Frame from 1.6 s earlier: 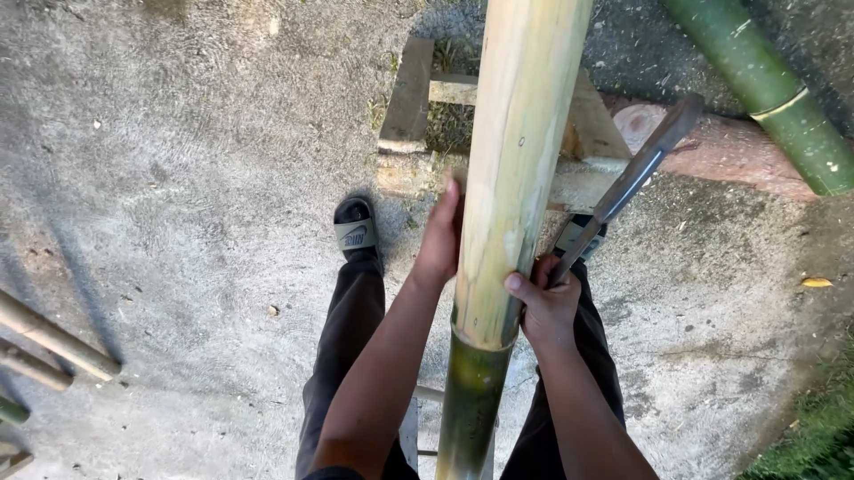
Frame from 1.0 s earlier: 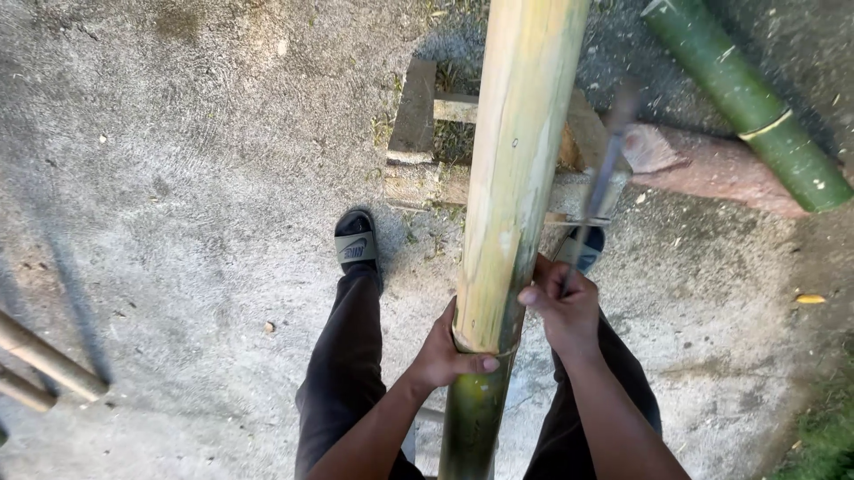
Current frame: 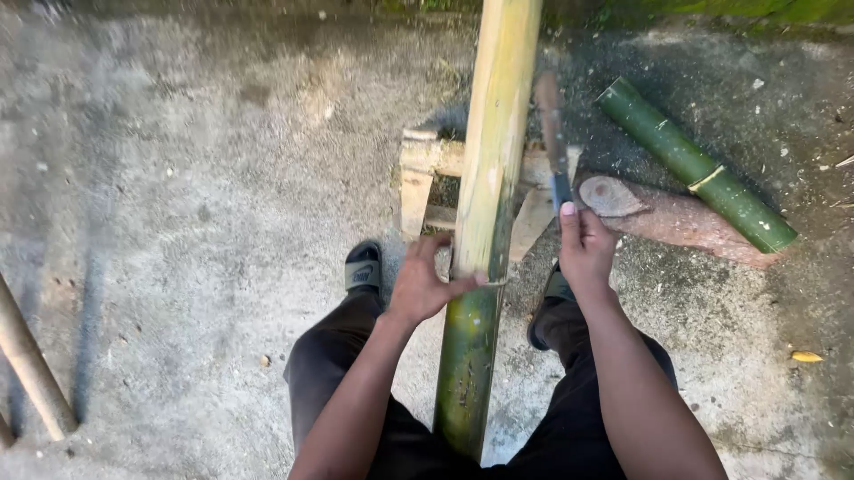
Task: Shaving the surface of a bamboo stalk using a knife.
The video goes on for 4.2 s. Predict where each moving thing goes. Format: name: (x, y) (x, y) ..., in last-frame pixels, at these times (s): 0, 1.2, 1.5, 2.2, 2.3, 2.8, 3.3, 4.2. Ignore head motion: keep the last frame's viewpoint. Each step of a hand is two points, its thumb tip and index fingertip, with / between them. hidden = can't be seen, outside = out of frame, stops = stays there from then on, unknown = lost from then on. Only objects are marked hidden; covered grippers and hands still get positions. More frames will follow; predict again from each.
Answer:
large knife with wooden grip: (558, 167) (484, 160) (481, 188) (482, 167) (482, 173) (477, 213) (463, 234) (476, 149)
left hand: (480, 283)/(444, 236) (479, 126)/(453, 152) (476, 151)/(450, 178) (479, 134)/(454, 158) (477, 141)/(453, 161) (468, 185)/(445, 209) (451, 212)/(427, 235) (488, 120)/(459, 156)
right hand: (571, 202)/(564, 220) (531, 136)/(533, 166) (526, 163)/(526, 192) (531, 145)/(530, 169) (530, 148)/(531, 174) (522, 189)/(527, 216) (503, 207)/(512, 235) (529, 114)/(523, 148)

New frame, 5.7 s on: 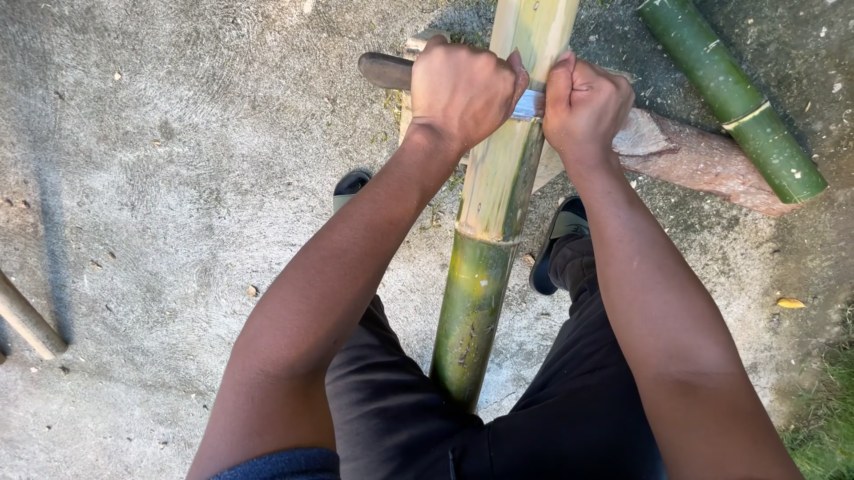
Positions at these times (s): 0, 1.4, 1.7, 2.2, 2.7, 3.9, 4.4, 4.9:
large knife with wooden grip: (500, 97) (512, 83) (508, 95) (525, 86) (517, 115) (498, 174) (493, 192) (527, 60)
left hand: (520, 62)/(482, 102) (529, 42)/(492, 89) (525, 53)/(488, 96) (540, 45)/(502, 83) (529, 83)/(491, 121) (510, 144)/(480, 178) (504, 160)/(474, 193) (541, 16)/(512, 43)
right hand: (566, 53)/(560, 97) (580, 40)/(568, 83) (577, 50)/(564, 91) (591, 42)/(573, 84) (579, 76)/(567, 114) (559, 137)/(555, 174) (546, 155)/(550, 187) (594, 17)/(586, 60)

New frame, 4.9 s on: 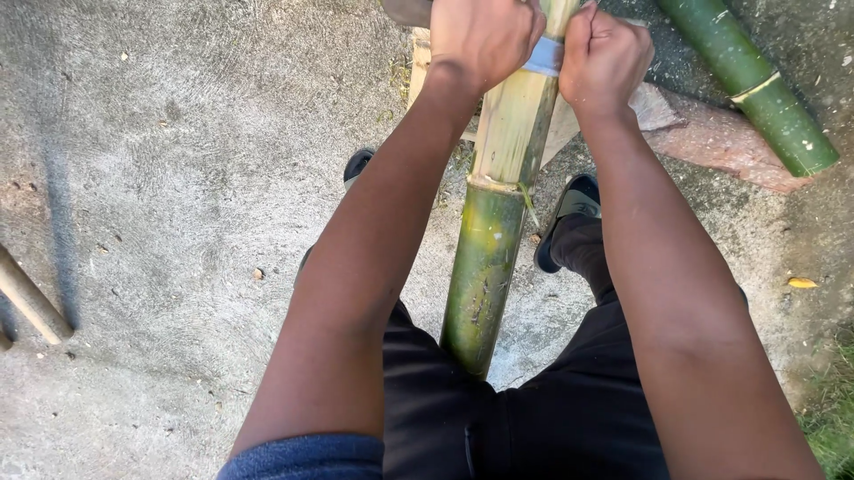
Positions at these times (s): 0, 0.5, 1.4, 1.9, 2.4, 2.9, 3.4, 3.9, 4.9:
large knife with wooden grip: (523, 48) (491, 169) (500, 142) (501, 155) (502, 170) (510, 134) (505, 136) (509, 168) (521, 193)
left hand: (538, 4)/(508, 30) (501, 138)/(471, 165) (501, 107)/(470, 143) (499, 120)/(470, 157) (499, 143)/(469, 166) (503, 90)/(473, 136) (499, 110)/(477, 137) (509, 140)/(484, 168) (516, 150)/(491, 175)
right hand: (589, 6)/(580, 49) (547, 134)/(545, 172) (554, 99)/(554, 136) (555, 113)/(557, 150) (558, 129)/(560, 165) (561, 81)/(564, 122) (555, 99)/(562, 137) (552, 128)/(563, 158) (566, 145)/(580, 171)

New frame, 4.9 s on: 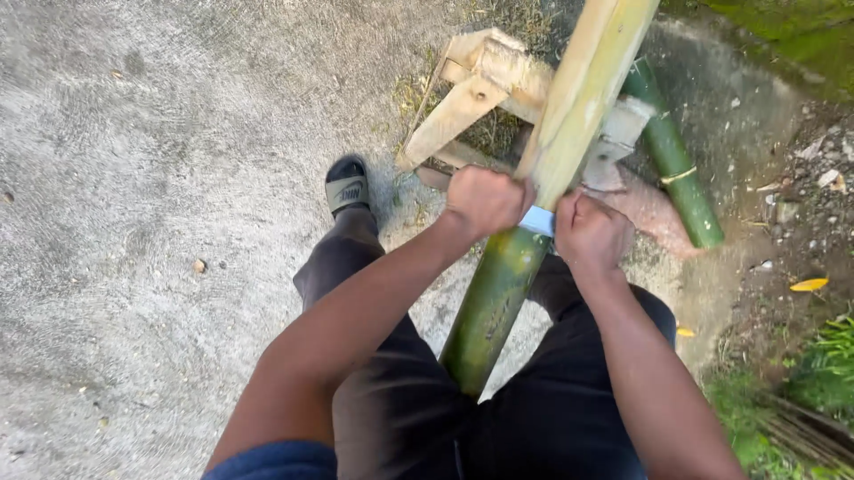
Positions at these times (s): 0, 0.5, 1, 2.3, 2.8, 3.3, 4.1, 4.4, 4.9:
large knife with wooden grip: (526, 215) (536, 187) (550, 187) (518, 234) (523, 225) (542, 47) (532, 62) (544, 30) (534, 62)
left hand: (530, 177)/(500, 195) (544, 162)/(517, 184) (547, 171)/(529, 178) (526, 204)/(505, 216) (538, 207)/(498, 228) (570, 33)/(557, 39) (575, 44)/(535, 64) (571, 20)/(552, 31) (577, 43)/(539, 68)
right hand: (573, 181)/(577, 205) (585, 166)/(584, 189) (594, 169)/(587, 196) (567, 214)/(562, 228) (571, 204)/(562, 229) (597, 35)/(587, 64) (582, 49)/(572, 77) (595, 30)/(590, 46) (583, 47)/(573, 75)

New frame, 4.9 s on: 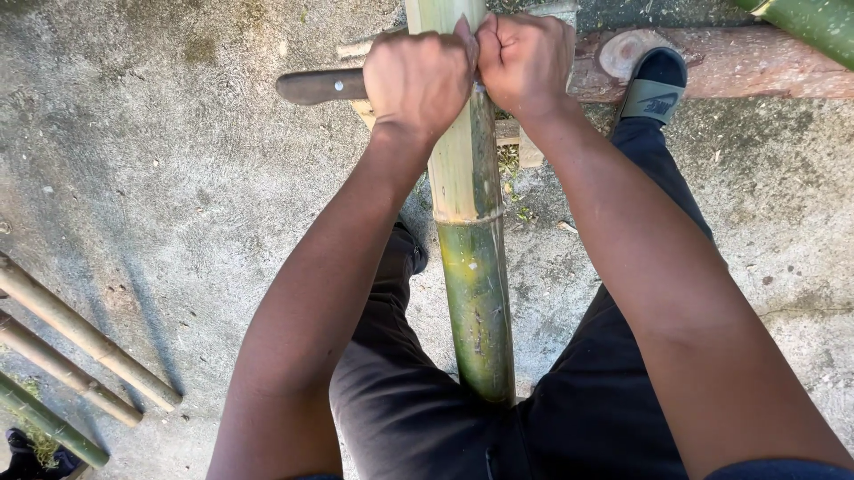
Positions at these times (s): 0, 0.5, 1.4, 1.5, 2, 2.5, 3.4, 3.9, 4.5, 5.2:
large knife with wooden grip: (434, 79) (437, 99) (437, 100) (438, 103) (444, 129) (436, 70) (442, 173) (444, 193) (437, 144) (445, 149)
left hand: (464, 27)/(443, 82) (463, 58)/(442, 98) (467, 50)/(445, 94) (465, 54)/(445, 95) (480, 83)/(451, 133) (470, 27)/(448, 51) (468, 128)/(445, 172) (469, 152)/(447, 191) (467, 104)/(440, 153) (467, 100)/(440, 150)
right hand: (484, 16)/(498, 50) (486, 38)/(500, 72) (488, 43)/(496, 70) (486, 45)/(500, 77) (498, 74)/(502, 111) (485, 28)/(499, 45) (489, 116)/(499, 151) (487, 141)/(500, 176) (487, 92)/(497, 134) (492, 88)/(503, 126)

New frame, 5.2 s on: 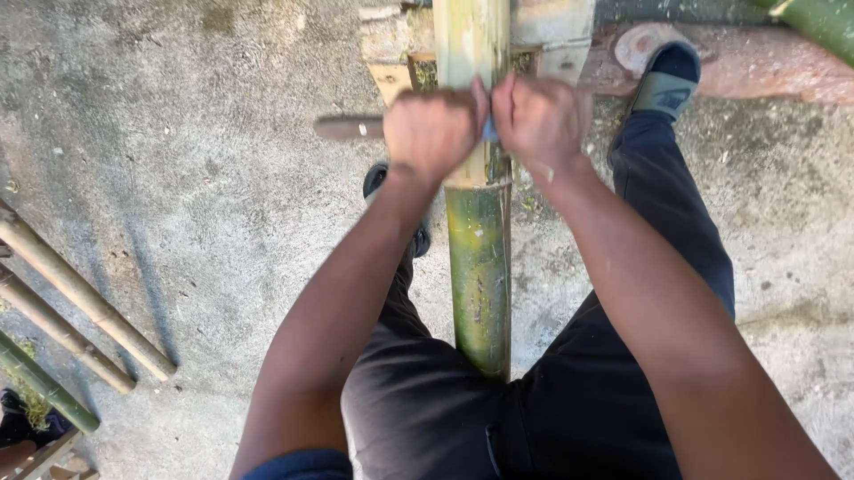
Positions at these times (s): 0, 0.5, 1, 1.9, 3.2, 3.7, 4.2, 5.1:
large knife with wooden grip: (454, 129) (458, 153) (456, 155) (457, 125) (451, 121) (442, 15) (447, 3) (448, 4)
left hand: (479, 81)/(449, 131) (489, 109)/(458, 150) (484, 115)/(458, 157) (469, 80)/(425, 138) (464, 85)/(431, 130) outside/(433, 1) outside/(434, 3) outside/(440, 1)
right hand: (504, 69)/(513, 108) (510, 99)/(519, 140) (504, 103)/(514, 140) (503, 69)/(509, 107) (506, 68)/(508, 109) outside/(515, 10) unknown

